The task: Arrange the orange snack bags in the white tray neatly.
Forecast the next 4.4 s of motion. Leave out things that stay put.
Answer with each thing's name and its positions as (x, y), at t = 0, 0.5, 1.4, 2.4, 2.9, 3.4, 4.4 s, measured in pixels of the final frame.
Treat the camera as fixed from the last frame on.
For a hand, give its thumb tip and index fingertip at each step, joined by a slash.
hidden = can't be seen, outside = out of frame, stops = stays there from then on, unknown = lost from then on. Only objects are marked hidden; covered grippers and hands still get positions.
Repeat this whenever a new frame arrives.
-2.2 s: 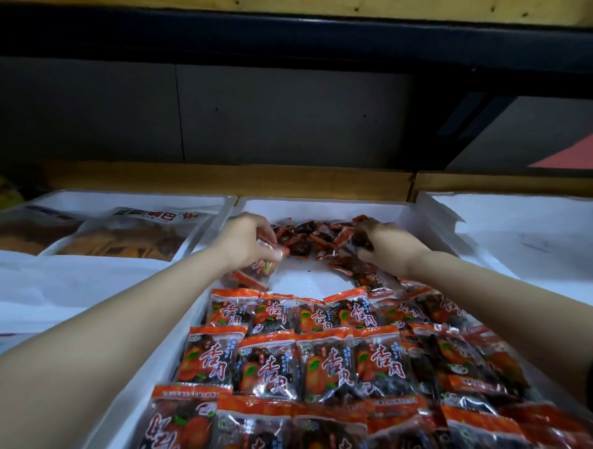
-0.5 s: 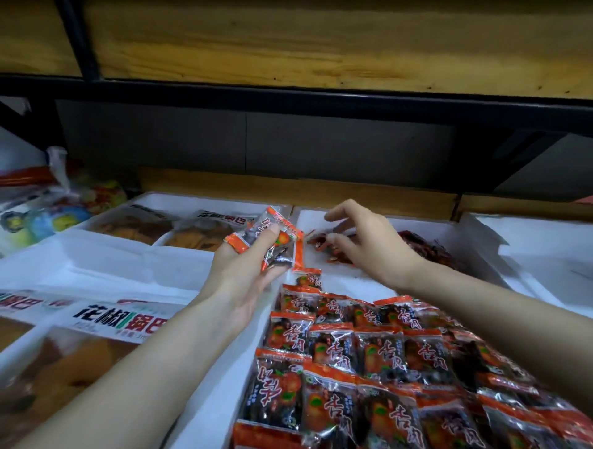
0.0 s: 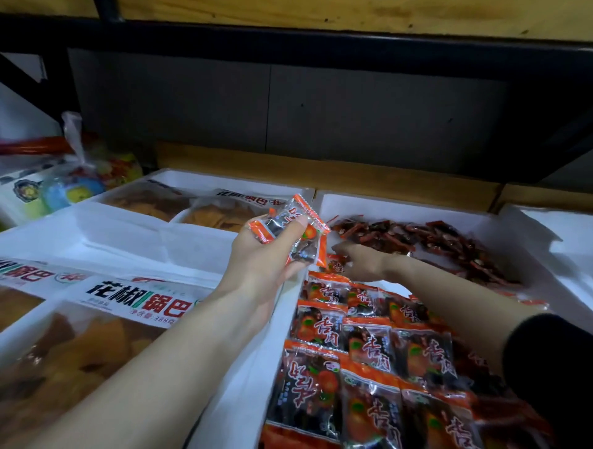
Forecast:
small bunch of orange snack bags: (295, 231) (306, 236) (320, 247) (341, 274) (339, 256) (332, 257) (340, 264)
orange snack bag: (335, 264) (363, 229) (361, 290) hidden hidden hidden hidden
orange snack bag: hidden hidden hidden (360, 263) (377, 295) (378, 324) (370, 333)
left hand: (306, 215)/(294, 213) (317, 219)/(300, 214) (333, 232)/(319, 223) (381, 293)/(349, 244) (378, 282)/(353, 233) (335, 238)/(329, 219) (342, 242)/(343, 222)
right hand: (335, 274)/(334, 244) (358, 215)/(367, 225) (348, 272)/(362, 287) (360, 268)/(360, 244) (370, 300)/(380, 288) (366, 316)/(378, 299) (366, 305)/(376, 266)

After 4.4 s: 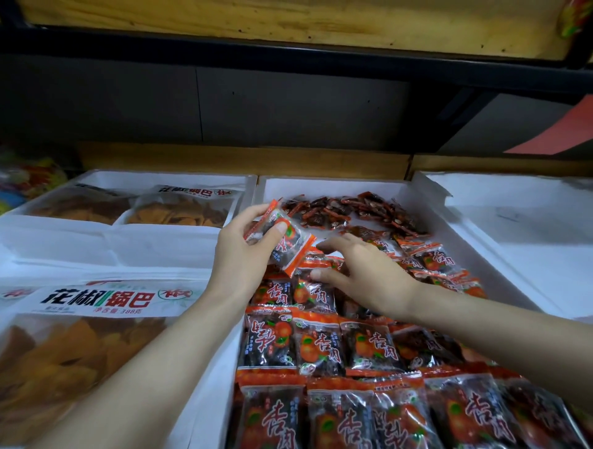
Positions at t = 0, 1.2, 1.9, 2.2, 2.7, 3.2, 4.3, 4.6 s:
small bunch of orange snack bags: (283, 237) (316, 274) (316, 277) (316, 275) (313, 273) (313, 272) hidden hidden
orange snack bag: (314, 289) (358, 281) (357, 288) (357, 261) (344, 258) (344, 265) stops
left hand: (282, 219)/(280, 202) (337, 290)/(339, 248) (337, 290)/(340, 253) (338, 290)/(340, 253) (337, 291)/(339, 255) (338, 289)/(339, 253) (379, 224)/(371, 212) (369, 239)/(364, 217)
right hand: (308, 267)/(314, 236) (349, 258)/(339, 255) (350, 306)/(334, 256) (354, 252)/(349, 236) (346, 242)/(338, 236) (340, 256)/(337, 247) (398, 239)/(397, 208) (395, 233)/(393, 212)

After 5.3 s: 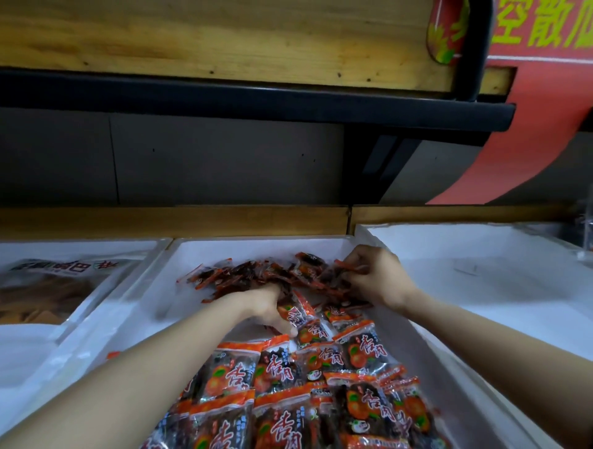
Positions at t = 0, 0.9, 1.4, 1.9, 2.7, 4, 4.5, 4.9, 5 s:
stack of orange snack bags: (296, 312) (269, 271) (241, 273) (234, 274) (242, 275) (244, 287) (244, 290) (245, 284) (246, 282)
orange snack bag: (314, 332) (314, 332) (309, 331) (309, 314) (264, 263) (285, 274) (268, 289) hidden hidden
left hand: (298, 331)/(282, 294) (283, 254)/(288, 251) (254, 263)/(253, 256) (247, 261)/(244, 256) (271, 263)/(271, 257) (262, 258)/(277, 267) (284, 283)/(288, 269) unknown
right hand: (345, 273)/(345, 269) (293, 290)/(285, 253) (312, 338)/(295, 308) (300, 327)/(295, 294) (269, 258)/(276, 241) (278, 241)/(290, 229) (255, 252)/(284, 247) (321, 292)/(315, 286) (317, 313)/(308, 298)

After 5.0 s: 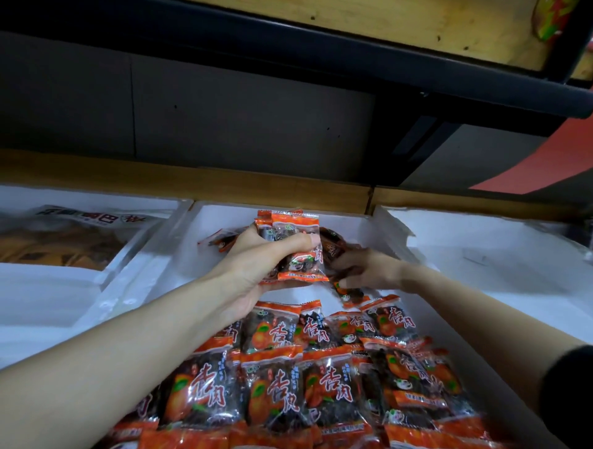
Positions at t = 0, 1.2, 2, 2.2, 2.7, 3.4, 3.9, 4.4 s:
stack of orange snack bags: (289, 246) hidden hidden (368, 266) (314, 285) (293, 344) (209, 433) hidden
orange snack bag: (346, 277) (336, 226) (457, 333) (439, 396) (358, 443) outside outside hidden
right hand: (339, 285)/(329, 271) (354, 185)/(358, 209) (457, 301)/(480, 329) (426, 353)/(462, 364) (325, 397)/(342, 418) (327, 402)/(313, 365) unknown

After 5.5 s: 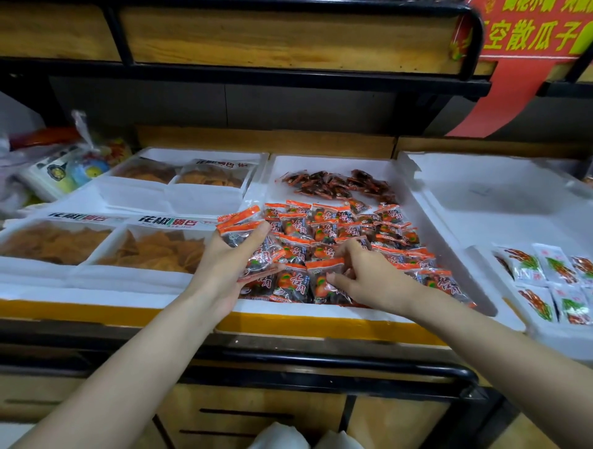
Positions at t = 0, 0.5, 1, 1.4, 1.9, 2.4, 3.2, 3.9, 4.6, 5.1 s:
stack of orange snack bags: (252, 245) (259, 248) (267, 283) (265, 263) (300, 258) (334, 229) (340, 225) (359, 220) (368, 207) (369, 211)
orange snack bag: (327, 281) (326, 285) (327, 284) (366, 286) stops
orange snack bag: hidden hidden hidden (296, 264) (323, 256) (389, 213) (391, 247) (393, 253) stops
orange snack bag: hidden hidden hidden hidden hidden hidden hidden (372, 230) (440, 230) (422, 255)
left hand: (272, 223)/(266, 217) (276, 227)/(273, 221) (294, 269)/(289, 261) (281, 234)/(285, 233) (316, 217)/(305, 225) (334, 209)/(337, 211) (343, 202)/(340, 203) (367, 212)/(364, 204) (374, 194)/(359, 189) (370, 202)/(369, 209)
right hand: (323, 273)/(330, 253) (321, 284)/(308, 257) (319, 287)/(312, 253) (298, 262)/(299, 232) (311, 267)/(324, 246) (385, 212)/(386, 206) (387, 242)/(386, 229) (386, 209)/(381, 211) (433, 221)/(444, 212) (417, 245)/(427, 233)

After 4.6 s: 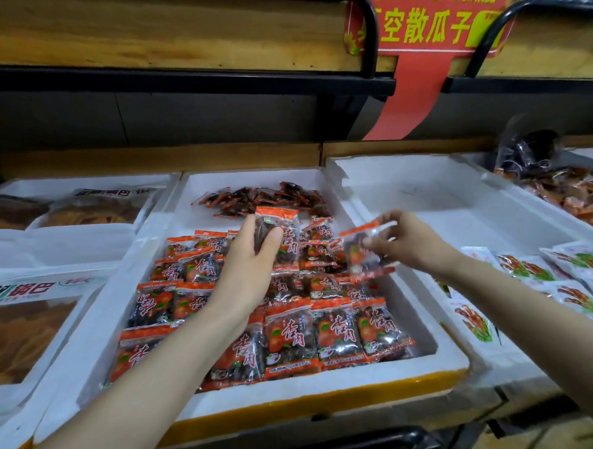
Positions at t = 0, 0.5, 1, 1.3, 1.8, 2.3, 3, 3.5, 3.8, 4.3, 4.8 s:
stack of orange snack bags: (278, 238) (277, 244) (299, 211) (346, 208) (348, 239) (339, 251) stops
orange snack bag: (367, 252) (353, 282) (354, 282) (354, 282) (354, 282) (354, 282) (354, 282) (354, 282) (354, 282) hidden hidden
left hand: (281, 222)/(269, 214) (279, 232)/(279, 240) (308, 200)/(301, 198) (323, 197)/(320, 193) (333, 274)/(329, 228) (316, 266)/(315, 225) (319, 265)/(319, 229) (289, 231)/(291, 215) (258, 212)/(259, 195) (276, 218)/(276, 205) (292, 224)/(284, 207)
right hand: (359, 241)/(371, 228) (347, 269)/(357, 251) (306, 195)/(307, 184) (344, 199)/(346, 196) (343, 228)/(348, 224) (334, 236)/(336, 233) (344, 246)/(316, 234) (335, 211)/(326, 208) (319, 192)/(315, 186) (306, 225)/(307, 203) (309, 204)/(308, 203)

